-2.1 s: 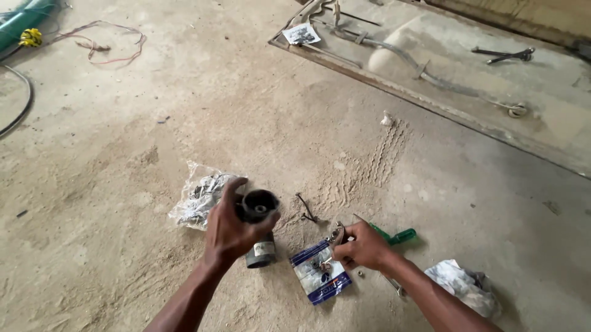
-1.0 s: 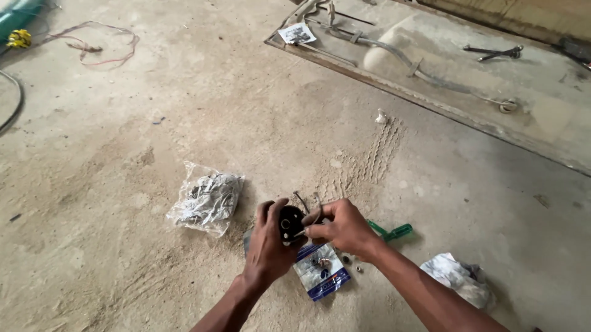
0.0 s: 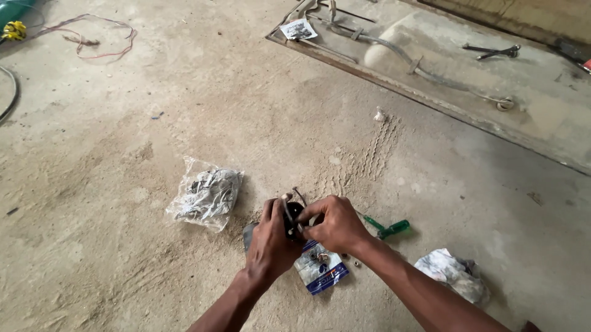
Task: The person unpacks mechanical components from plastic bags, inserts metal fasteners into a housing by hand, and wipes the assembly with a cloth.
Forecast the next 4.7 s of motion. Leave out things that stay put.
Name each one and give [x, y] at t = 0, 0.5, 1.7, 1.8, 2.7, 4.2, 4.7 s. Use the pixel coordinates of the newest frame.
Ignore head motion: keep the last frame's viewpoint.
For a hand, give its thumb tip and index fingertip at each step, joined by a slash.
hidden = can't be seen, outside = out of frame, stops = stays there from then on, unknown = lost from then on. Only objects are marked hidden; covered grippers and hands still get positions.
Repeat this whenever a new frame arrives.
black round motor end housing: [294, 219] [293, 219] [269, 217] [270, 218] [275, 203] [235, 210] [242, 215]
terminal bolt with brush wires: [295, 222] [296, 227] hidden hidden hidden [253, 207] [260, 212]
small black insulating washer: hidden hidden hidden hidden hidden [306, 253] [276, 207]
left hand: [303, 237]/[283, 199] [308, 232]/[295, 205] [257, 204]/[270, 203] [257, 209]/[275, 207] [282, 200]/[282, 193] [230, 210]/[238, 196] [236, 213]/[248, 194]
right hand: [303, 232]/[300, 221] [316, 229]/[301, 226] [305, 221]/[294, 222] [306, 221]/[295, 219] [308, 205]/[295, 204] [312, 256]/[310, 252] [283, 209]/[274, 207]

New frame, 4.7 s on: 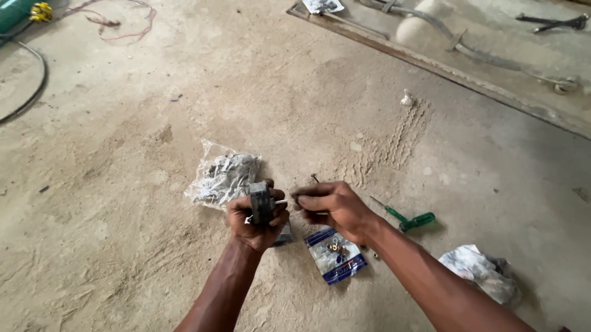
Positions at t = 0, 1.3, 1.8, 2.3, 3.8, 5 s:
black round motor end housing: [260, 204] [284, 202] [284, 206] [284, 205] [277, 202] [285, 201]
terminal bolt with brush wires: [280, 202] hidden hidden [300, 207] [295, 193] hidden
left hand: [254, 202]/[268, 182] [276, 200]/[293, 190] [277, 205]/[296, 193] [279, 199]/[292, 198] [271, 196]/[283, 188] [285, 197]/[294, 195]
right hand: [304, 200]/[294, 198] [306, 208]/[300, 199] [305, 214]/[302, 204] [302, 211]/[302, 201] [305, 194]/[303, 190] [312, 199]/[303, 195]

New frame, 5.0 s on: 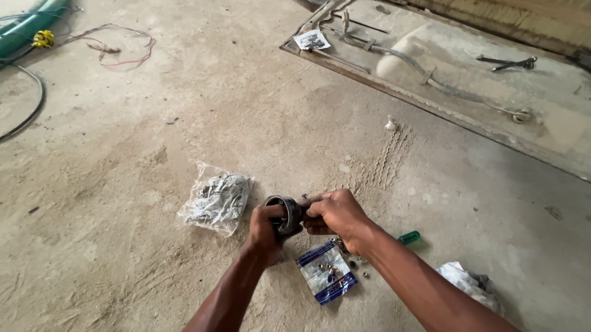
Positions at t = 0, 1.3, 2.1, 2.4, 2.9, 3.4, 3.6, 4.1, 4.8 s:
terminal bolt with brush wires: hidden [293, 218] [306, 218] [308, 218] [305, 214] [302, 210] [304, 210] [303, 210] [304, 216]
small brass nut: hidden [323, 249] [311, 217] [312, 218] [307, 213] [304, 210] [305, 210] [304, 209] [304, 215]
left hand: [283, 212]/[292, 210] [268, 212]/[276, 205] [282, 218]/[292, 212] [285, 217]/[295, 212] [279, 214]/[291, 209] [278, 213]/[286, 207] [279, 213]/[288, 207] [279, 212]/[290, 209] [282, 216]/[292, 210]
right hand: [310, 212]/[301, 208] [326, 244]/[326, 251] [319, 212]/[313, 213] [318, 214]/[310, 212] [307, 206]/[314, 223] [317, 195]/[321, 213] [322, 192]/[330, 210] [324, 186]/[329, 203] [318, 195]/[314, 200]

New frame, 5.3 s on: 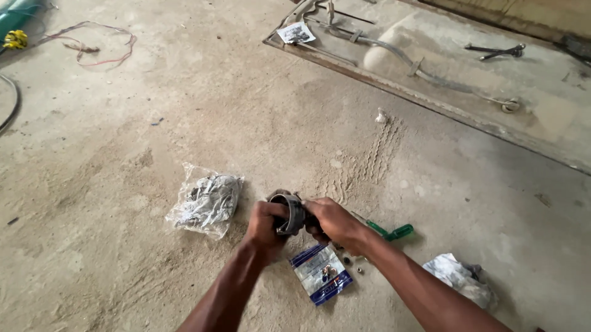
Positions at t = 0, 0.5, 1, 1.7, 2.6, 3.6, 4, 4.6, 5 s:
black round motor end housing: [287, 213] [291, 215] [289, 218] [287, 214] [278, 208] [277, 206] [283, 206] [286, 219] [290, 228]
terminal bolt with brush wires: hidden hidden hidden hidden hidden [282, 196] [274, 202] [288, 212] [295, 216]
small brass nut: hidden hidden hidden hidden hidden [280, 197] [274, 202] [287, 212] hidden
small steel wrench: hidden hidden hidden hidden hidden [373, 235] [355, 235] [303, 212] [309, 209]
left hand: [285, 215]/[294, 205] [285, 222]/[299, 206] [288, 219]/[296, 208] [283, 219]/[298, 205] [265, 193]/[278, 196] [265, 181]/[284, 188] [273, 178]/[293, 190] [283, 193]/[300, 203] [294, 201]/[308, 213]
right hand: [309, 203]/[307, 222] [314, 209]/[315, 224] [310, 204]/[312, 223] [307, 210]/[318, 225] [335, 234]/[352, 246] [386, 260]/[380, 253] [346, 230]/[344, 227] [304, 220]/[297, 217] [308, 216]/[301, 215]

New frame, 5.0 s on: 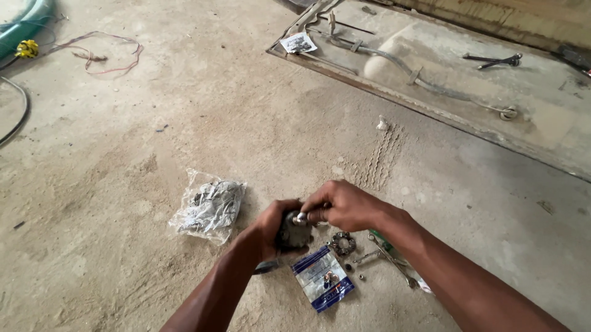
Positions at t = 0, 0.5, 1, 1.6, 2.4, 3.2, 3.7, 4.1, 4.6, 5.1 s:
black round motor end housing: [294, 231] [292, 241] [294, 240] [292, 210] [307, 222] [296, 223] [293, 248] [295, 249] [295, 245] [295, 239]
terminal bolt with brush wires: [298, 219] [302, 228] [303, 226] hidden hidden [302, 218] [305, 240] [307, 239] [307, 236] [307, 232]
small steel wrench: [312, 213] [314, 219] [316, 220] [308, 208] hidden [315, 220] [311, 229] stops
left hand: [298, 205]/[311, 217] [301, 214]/[305, 230] [304, 213]/[307, 231] [285, 189]/[289, 197] [318, 222]/[304, 210] [299, 199]/[309, 213] [303, 222]/[308, 237] [304, 224]/[307, 240] [308, 222]/[307, 237] [304, 219]/[313, 228]
right hand: [312, 220]/[304, 219] [319, 225]/[307, 225] [315, 226]/[307, 223] [307, 215]/[303, 220] [314, 235]/[309, 256] [314, 229]/[314, 230] [322, 228]/[311, 230] [328, 222]/[313, 231] [320, 233]/[318, 239] [327, 227]/[321, 236]

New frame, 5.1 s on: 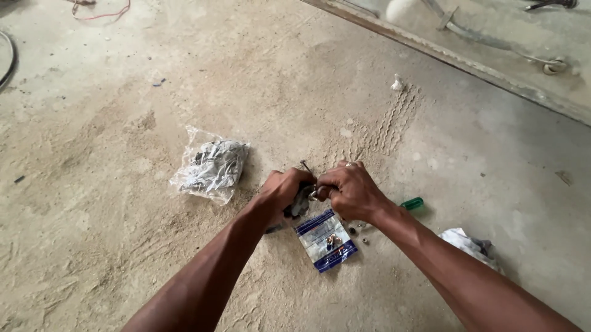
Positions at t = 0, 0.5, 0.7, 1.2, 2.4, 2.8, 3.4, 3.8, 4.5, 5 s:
black round motor end housing: [298, 201] [301, 195] [303, 195] [309, 194] [314, 182] [314, 177] [301, 175] [319, 203] [317, 204] [309, 210]
terminal bolt with brush wires: [312, 195] [314, 191] [315, 191] [321, 190] [324, 182] [324, 186] [324, 193] [324, 197] [316, 192] [308, 198]
small steel wrench: [319, 191] [322, 187] [323, 188] [328, 196] [326, 189] [326, 187] [381, 205] hidden hidden [388, 213]
left hand: [309, 181]/[318, 191] [304, 173]/[319, 176] [310, 171]/[318, 178] [313, 169]/[318, 175] [314, 163]/[314, 174] [314, 155]/[315, 168] [322, 188]/[304, 145] [332, 229]/[321, 165] [306, 206]/[310, 186] [306, 204]/[307, 195]
right hand: [334, 190]/[326, 199] [328, 188]/[322, 198] [325, 190]/[320, 202] [334, 200]/[331, 204] [328, 198]/[327, 195] [326, 192]/[323, 192] [380, 215]/[380, 214] [339, 200]/[334, 202] [329, 197]/[331, 189] [313, 224]/[314, 217]

